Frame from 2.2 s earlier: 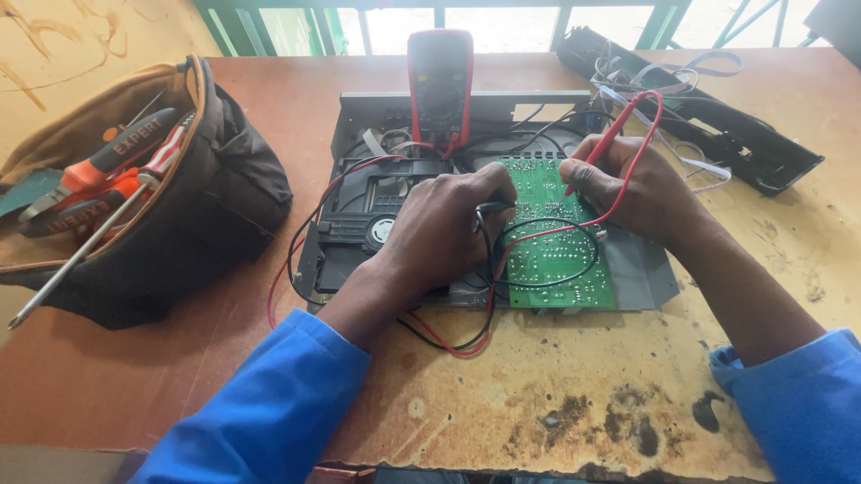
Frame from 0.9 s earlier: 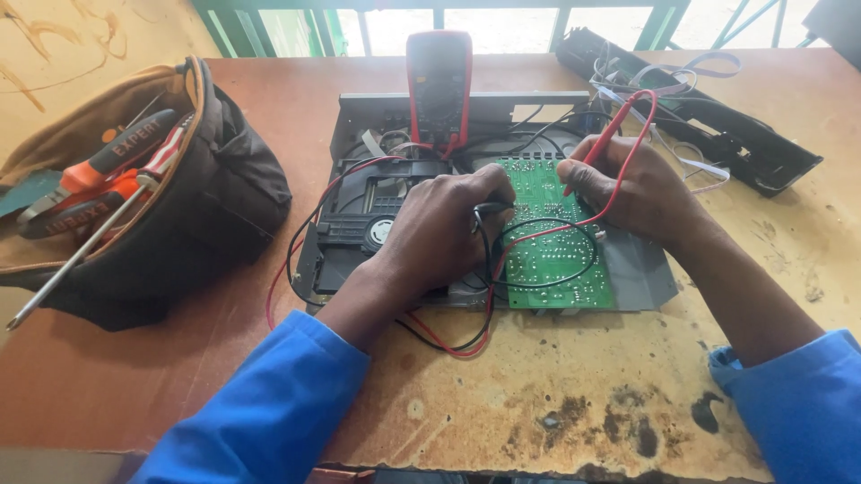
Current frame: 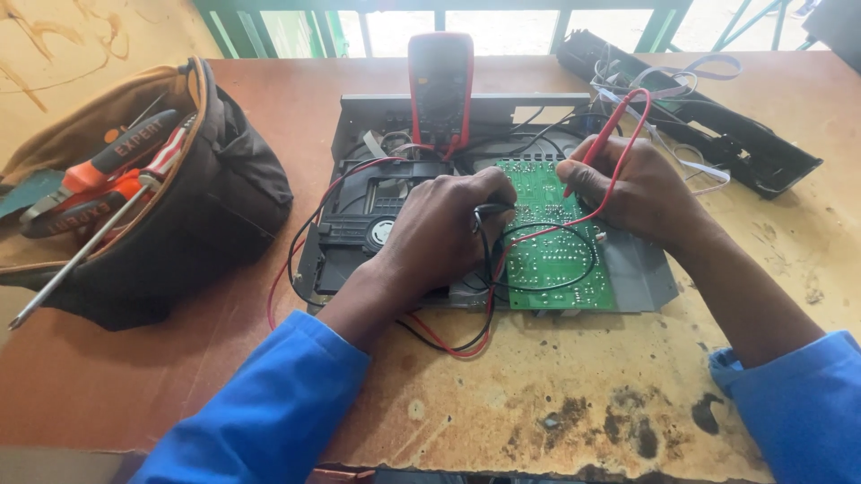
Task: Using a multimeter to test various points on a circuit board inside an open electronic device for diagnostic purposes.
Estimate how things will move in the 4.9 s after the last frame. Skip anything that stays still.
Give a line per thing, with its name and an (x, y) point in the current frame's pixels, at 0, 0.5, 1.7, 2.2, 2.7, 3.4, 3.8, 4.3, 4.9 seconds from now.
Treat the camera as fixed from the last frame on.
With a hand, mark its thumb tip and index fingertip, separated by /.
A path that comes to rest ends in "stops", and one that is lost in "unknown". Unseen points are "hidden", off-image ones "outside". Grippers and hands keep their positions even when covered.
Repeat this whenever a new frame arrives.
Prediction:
red multimeter probe: (597, 144) (588, 168) (594, 182) (592, 187) (594, 186) (571, 198) stops
black multimeter probe: (494, 208) (494, 209) (488, 210) (489, 213) (489, 208) (472, 218) (470, 210) stops
left hand: (499, 212)/(510, 201) (502, 214)/(510, 202) (498, 220)/(493, 210) (502, 219)/(493, 212) (504, 215)/(492, 208) (490, 226)/(475, 219) (492, 222)/(484, 220) (484, 222)/(478, 217) (485, 222)/(477, 215)
right hand: (557, 167)/(560, 185) (552, 188)/(547, 181) (548, 195)/(544, 195) (545, 200)/(542, 199) (545, 198)/(541, 198) (526, 212)/(523, 207) (534, 217)/(532, 217) (530, 214)/(528, 209) (530, 214)/(526, 209)

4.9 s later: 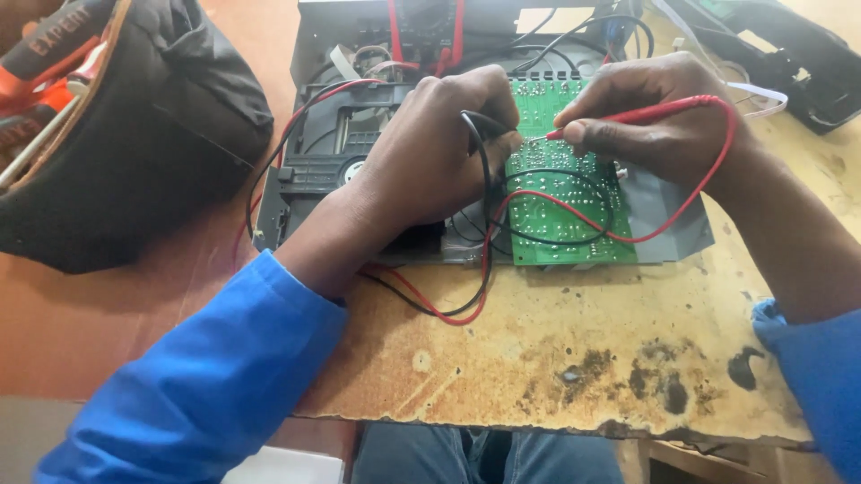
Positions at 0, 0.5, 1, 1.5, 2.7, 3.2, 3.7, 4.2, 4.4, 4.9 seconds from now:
right hand: (566, 135)/(560, 128) (565, 134)/(559, 127) (565, 133)/(561, 128) (564, 135)/(558, 128) (569, 138)/(567, 124) (567, 135)/(565, 125) (567, 134)/(567, 124) (571, 140)/(567, 126) (572, 146)/(567, 130) (575, 151)/(568, 131)

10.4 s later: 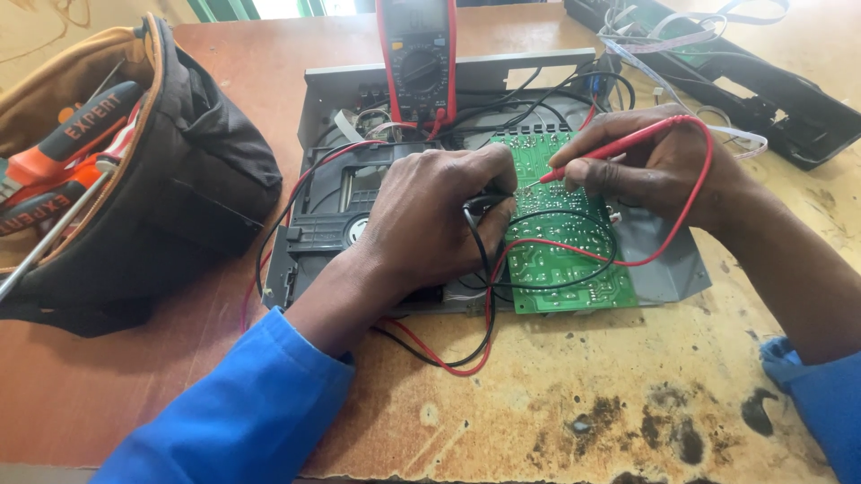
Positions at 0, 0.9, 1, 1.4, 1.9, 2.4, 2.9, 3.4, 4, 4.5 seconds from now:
red multimeter probe: (608, 149) (609, 149) (609, 148) (610, 148) (599, 128) (588, 136) stops
right hand: (570, 173)/(557, 166) (569, 170)/(557, 167) (570, 170)/(558, 167) (568, 172)/(556, 169) (569, 145)/(550, 125) (559, 152)/(542, 132) stops

